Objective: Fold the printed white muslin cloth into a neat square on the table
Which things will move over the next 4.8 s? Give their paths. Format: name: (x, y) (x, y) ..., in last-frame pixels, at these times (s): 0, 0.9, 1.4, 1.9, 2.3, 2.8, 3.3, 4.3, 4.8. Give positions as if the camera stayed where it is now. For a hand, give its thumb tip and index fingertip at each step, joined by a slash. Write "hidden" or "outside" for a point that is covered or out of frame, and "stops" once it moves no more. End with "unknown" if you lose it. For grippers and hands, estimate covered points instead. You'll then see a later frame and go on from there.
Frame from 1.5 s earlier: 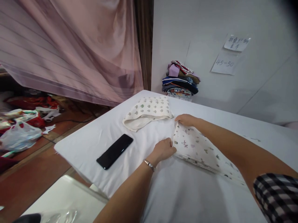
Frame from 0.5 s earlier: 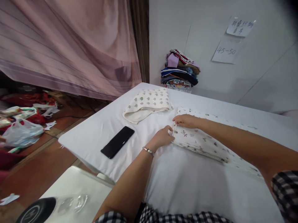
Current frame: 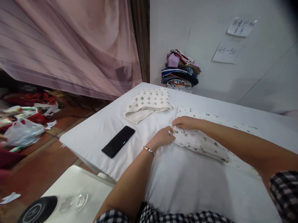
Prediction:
printed white muslin cloth: (212, 138) (213, 132) (208, 134) (207, 132) (206, 132) (209, 130) (211, 132) (217, 134) (216, 134)
right hand: (177, 126)/(172, 128) (175, 130)/(172, 132) (184, 109)/(180, 109) (181, 107)/(179, 109) (180, 106)/(177, 108) (179, 110)/(179, 111) (174, 112)/(176, 111) (193, 128)/(196, 121) (203, 137)/(205, 130)

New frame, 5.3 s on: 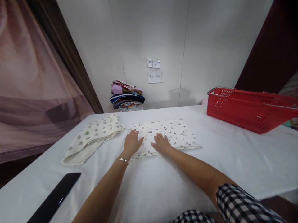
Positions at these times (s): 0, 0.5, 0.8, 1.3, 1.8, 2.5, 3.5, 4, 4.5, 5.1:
printed white muslin cloth: (159, 135) (157, 137) (159, 138) (159, 139) (159, 140) (160, 140) (165, 140) (167, 141) (165, 139) (163, 139)
left hand: (140, 139)/(137, 134) (138, 139)/(133, 135) (137, 139)/(132, 135) (137, 139)/(132, 135) (137, 140)/(131, 135) (136, 140)/(131, 135) (132, 130)/(129, 128) (135, 126)/(133, 126) (136, 124)/(133, 122) (150, 126)/(146, 124)
right hand: (151, 144)/(154, 137) (175, 126)/(176, 122) (182, 122)/(181, 120) (184, 121)/(181, 120) (184, 121)/(180, 119) (182, 120)/(179, 119) (183, 120)/(181, 119) (183, 119)/(181, 120) (184, 118)/(182, 117) (168, 124)/(169, 121)

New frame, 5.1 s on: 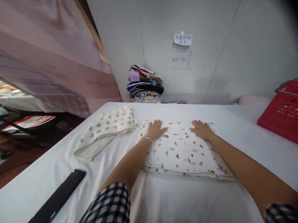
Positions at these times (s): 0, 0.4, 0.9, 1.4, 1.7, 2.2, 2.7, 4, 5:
left hand: (167, 127)/(162, 122) (158, 127)/(152, 122) (158, 127)/(152, 122) (158, 127)/(152, 121) (158, 127)/(152, 121) (157, 127)/(153, 121) (150, 134)/(146, 128) (148, 155)/(144, 148) (239, 168)/(234, 167)
right hand: (191, 128)/(192, 122) (179, 129)/(180, 123) (168, 130)/(169, 123) (192, 126)/(195, 121) (196, 125)/(198, 122) (203, 129)/(204, 125) (231, 158)/(233, 151) (251, 173)/(242, 167) (245, 169)/(239, 170)

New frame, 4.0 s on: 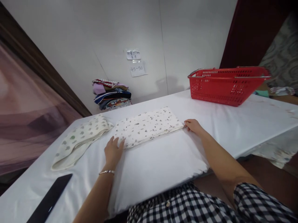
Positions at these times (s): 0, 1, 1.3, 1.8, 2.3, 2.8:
left hand: (123, 140)/(120, 138) (179, 124)/(178, 125) (180, 124)/(179, 125) (181, 123)/(180, 126) (181, 124)/(181, 127) (177, 129)/(178, 128)

